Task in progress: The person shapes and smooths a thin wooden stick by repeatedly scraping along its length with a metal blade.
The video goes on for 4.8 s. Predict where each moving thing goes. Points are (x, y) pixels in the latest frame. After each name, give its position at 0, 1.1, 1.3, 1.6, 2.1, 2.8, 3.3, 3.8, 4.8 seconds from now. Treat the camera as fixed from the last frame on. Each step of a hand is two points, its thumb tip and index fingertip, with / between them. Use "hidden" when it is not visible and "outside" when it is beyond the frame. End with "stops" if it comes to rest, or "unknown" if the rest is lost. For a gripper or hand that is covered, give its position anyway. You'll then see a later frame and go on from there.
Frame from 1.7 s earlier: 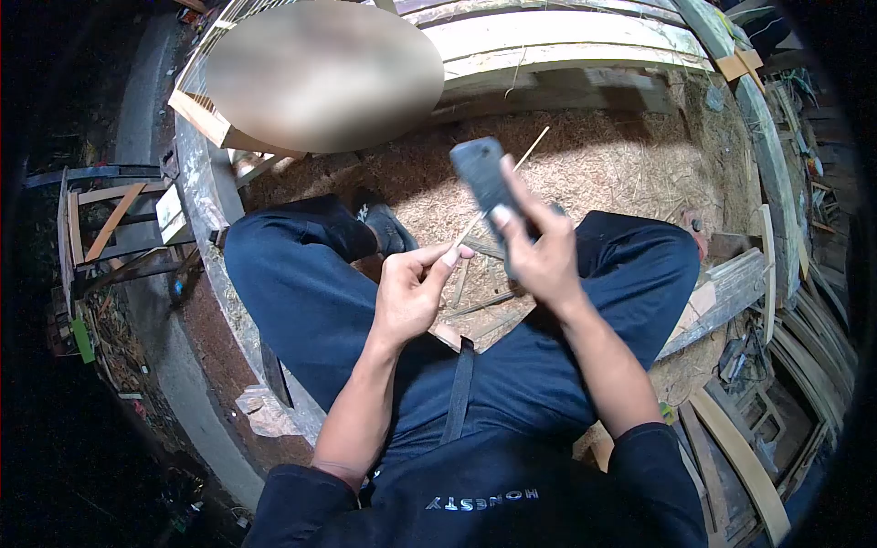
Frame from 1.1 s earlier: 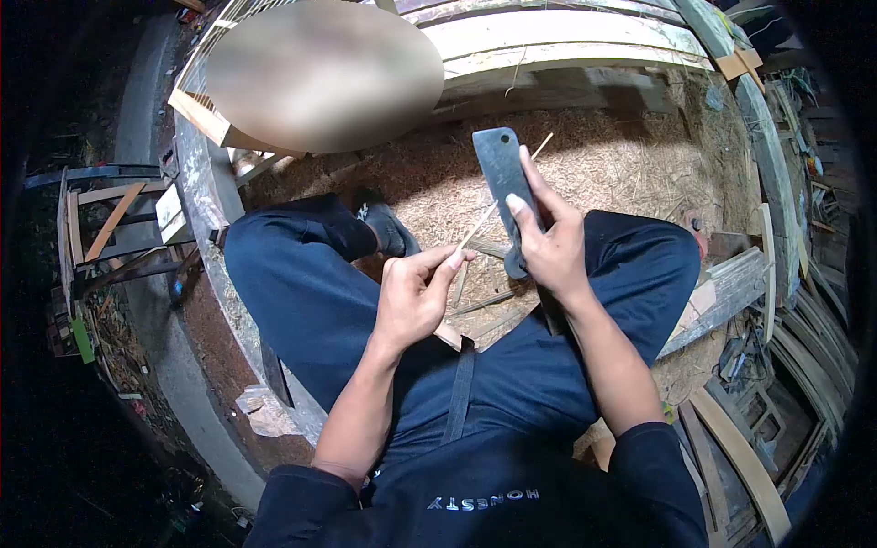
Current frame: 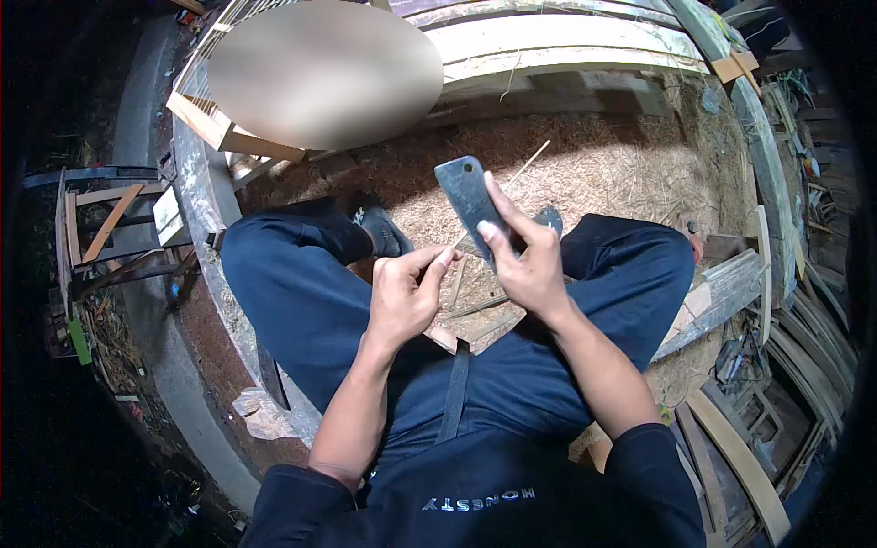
metal cleaver with a hole in the blade: (481, 212) (493, 205) (513, 191) (513, 189) (497, 203) (509, 194) (510, 193) (489, 210) (504, 197)
left hand: (449, 252)/(454, 246) (458, 259)/(456, 250) (454, 259)/(453, 251) (451, 262)/(452, 263) (451, 260)/(458, 268) (448, 267)/(452, 277) (452, 267)/(455, 269) (446, 265)/(451, 263) (453, 262)/(455, 260)
right hand: (489, 224)/(492, 170) (501, 219)/(503, 165) (516, 205)/(526, 152) (516, 203)/(526, 150) (507, 215)/(515, 162) (513, 208)/(521, 159) (515, 209)/(522, 156) (501, 226)/(501, 173) (512, 211)/(518, 158)

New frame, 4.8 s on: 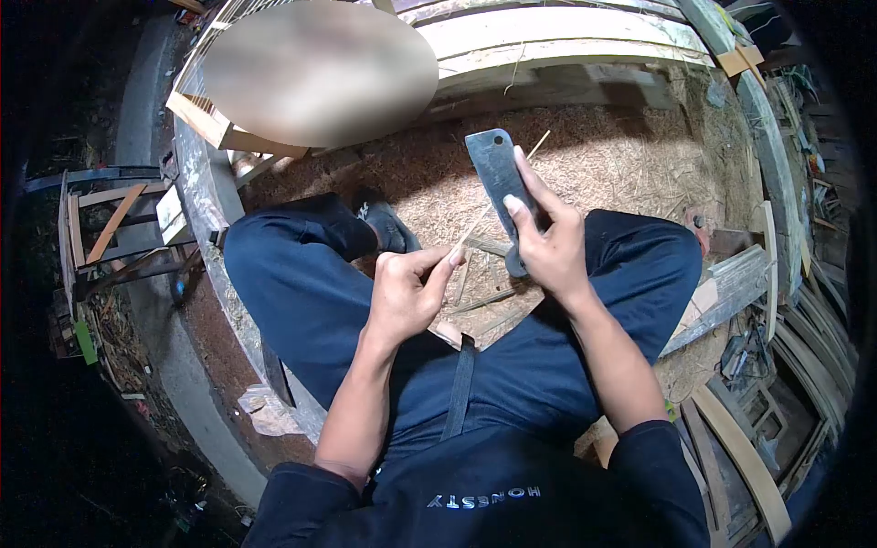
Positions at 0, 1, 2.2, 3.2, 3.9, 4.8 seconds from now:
metal cleaver with a hole in the blade: (504, 188) (483, 210) (553, 169) (517, 184) (499, 200) (517, 191)
thin wooden stick: (470, 230) (464, 239) (489, 235) (478, 239) stops
left hand: (452, 254)/(455, 252) (454, 258)/(456, 256) (465, 271)/(476, 239) (455, 266)/(463, 243) stops
right hand: (513, 202)/(519, 148) (496, 226)/(493, 172) (553, 181)/(574, 131) (521, 201)/(531, 149) (507, 216)/(511, 160) (524, 207)/(531, 153)

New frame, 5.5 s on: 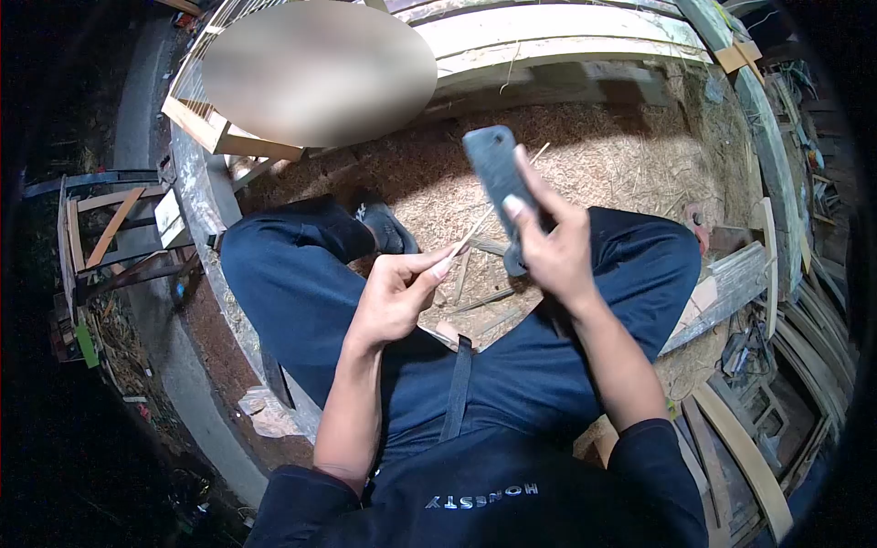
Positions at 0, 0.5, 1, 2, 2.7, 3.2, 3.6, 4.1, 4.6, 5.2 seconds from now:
metal cleaver with a hole in the blade: (504, 188) (581, 195) (583, 204) (531, 255) (444, 206) (430, 230) (430, 232) (453, 180) (441, 218) (460, 175)
thin wooden stick: (469, 236) (486, 232) (500, 233) (479, 239) (450, 232) (445, 259) (446, 216) (453, 236) (456, 202) (450, 233)
left hand: (445, 263)/(457, 246) (459, 266)/(465, 240) (465, 278)/(470, 251) (470, 261)/(485, 231) (440, 249)/(451, 215) (434, 254)/(447, 215) (434, 251)/(448, 253) (448, 252)/(467, 251) (438, 249)/(456, 240) (443, 256)/(456, 219)
right hand: (513, 203)/(519, 149) (580, 160)/(586, 135) (571, 170)/(571, 171) (554, 189)/(538, 199) (472, 257)/(460, 202) (459, 271)/(451, 224) (461, 262)/(454, 218) (478, 225)/(477, 185) (464, 254)/(460, 211) (483, 216)/(480, 175)

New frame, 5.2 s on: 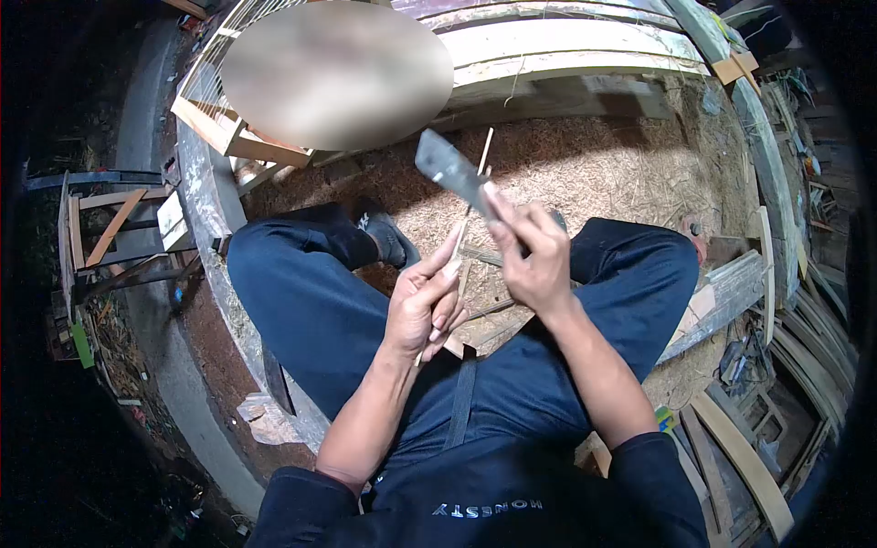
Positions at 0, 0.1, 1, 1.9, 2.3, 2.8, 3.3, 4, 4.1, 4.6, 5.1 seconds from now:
metal cleaver with a hole in the blade: (470, 185) (446, 229) (457, 228) (449, 228) (453, 213) (472, 191) (465, 195) (468, 207) (476, 183) (606, 165) (604, 169)
thin wooden stick: (459, 241) (456, 213) (467, 212) (459, 256) (454, 248) (459, 248) (458, 252) (458, 252) (461, 249) (504, 248) (507, 257)
left hand: (453, 263)/(464, 228) (445, 257)/(458, 229) (454, 261)/(464, 231) (446, 258)/(462, 266) (448, 257)/(469, 237) (446, 264)/(467, 243) (446, 267)/(471, 241) (451, 258)/(469, 227) (450, 266)/(469, 229) (483, 289)/(496, 250) (489, 297)/(499, 255)
right hand: (491, 225)/(489, 184) (470, 259)/(463, 220) (476, 255)/(471, 215) (469, 260)/(468, 218) (472, 250)/(474, 206) (490, 233)/(493, 193) (486, 242)/(485, 203) (493, 241)/(486, 203) (504, 230)/(497, 208) (575, 165)/(559, 170) (565, 172)/(560, 173)

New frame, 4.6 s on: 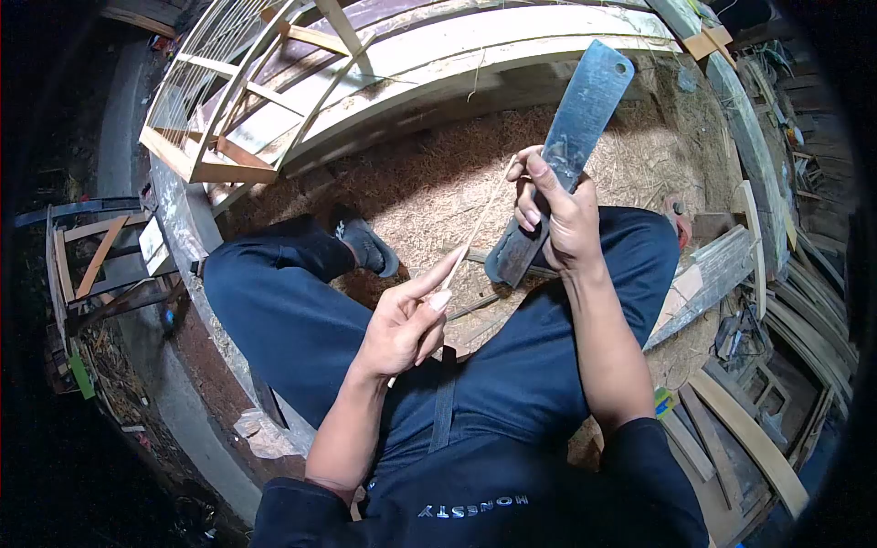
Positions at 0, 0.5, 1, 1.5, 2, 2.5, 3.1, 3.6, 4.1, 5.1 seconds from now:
metal cleaver with a hole in the blade: (566, 153) (565, 158) (516, 48) (443, 96) (363, 93) (387, 112) (355, 149) (458, 80) (502, 71) (555, 43)
thin wooden stick: (465, 251) (469, 259) (404, 182) (352, 172) (367, 167) (377, 183) (362, 214) (393, 185) (421, 180) (441, 149)
left hand: (446, 295)/(459, 252) (454, 302)/(463, 256) (417, 203)/(431, 145) (359, 187)/(368, 126) (359, 175)/(367, 129) (381, 195)/(395, 144) (366, 185)/(379, 181) (394, 196)/(404, 142) (412, 192)/(431, 151) (408, 199)/(427, 170)
right hand: (532, 158)/(517, 163) (522, 166)/(518, 167) (444, 87)/(435, 85) (457, 128)/(430, 88) (409, 157)/(396, 100) (418, 157)/(406, 96) (391, 187)/(377, 128) (450, 110)/(451, 75) (450, 91)/(448, 74) (505, 28)/(511, 19)

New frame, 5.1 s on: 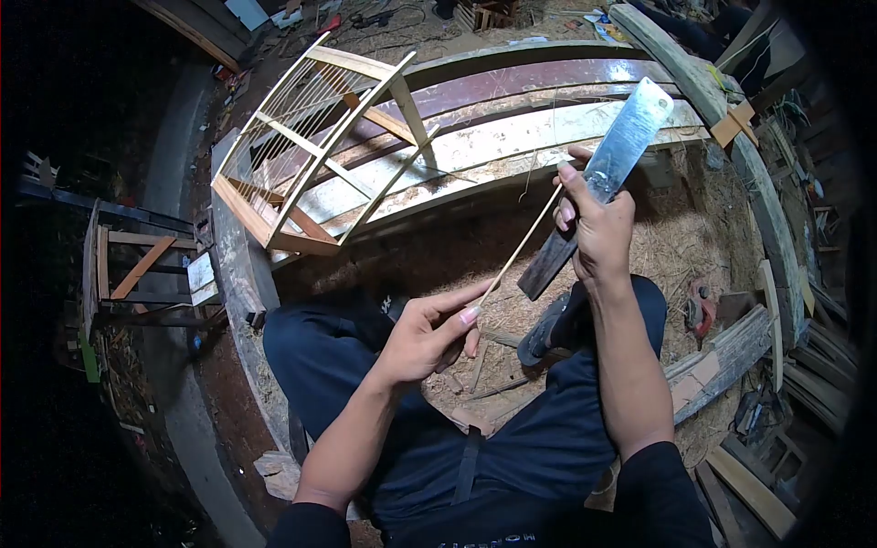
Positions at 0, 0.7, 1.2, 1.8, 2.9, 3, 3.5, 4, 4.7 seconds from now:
metal cleaver with a hole in the blade: (603, 178) (446, 242) (431, 267) (467, 237) (481, 212) (483, 214) (429, 286) (433, 276) (454, 246)
thin wooden stick: (504, 270) (450, 272) (446, 293) (459, 279) (454, 273) (458, 273) (445, 259) (453, 251) (448, 281)
left hand: (475, 310)/(490, 283) (442, 294)/(454, 262) (438, 297)/(449, 303) (452, 295)/(469, 279) (448, 298)/(455, 261) (452, 297)/(461, 263) (433, 297)/(436, 252) (438, 290)/(454, 283) (441, 290)/(456, 280)
right hand: (565, 165)/(568, 150) (466, 278)/(458, 230) (460, 297)/(453, 250) (483, 271)/(481, 226) (495, 262)/(495, 220) (496, 262)/(497, 223) (455, 319)/(445, 285) (464, 309)/(451, 272) (478, 283)/(473, 246)

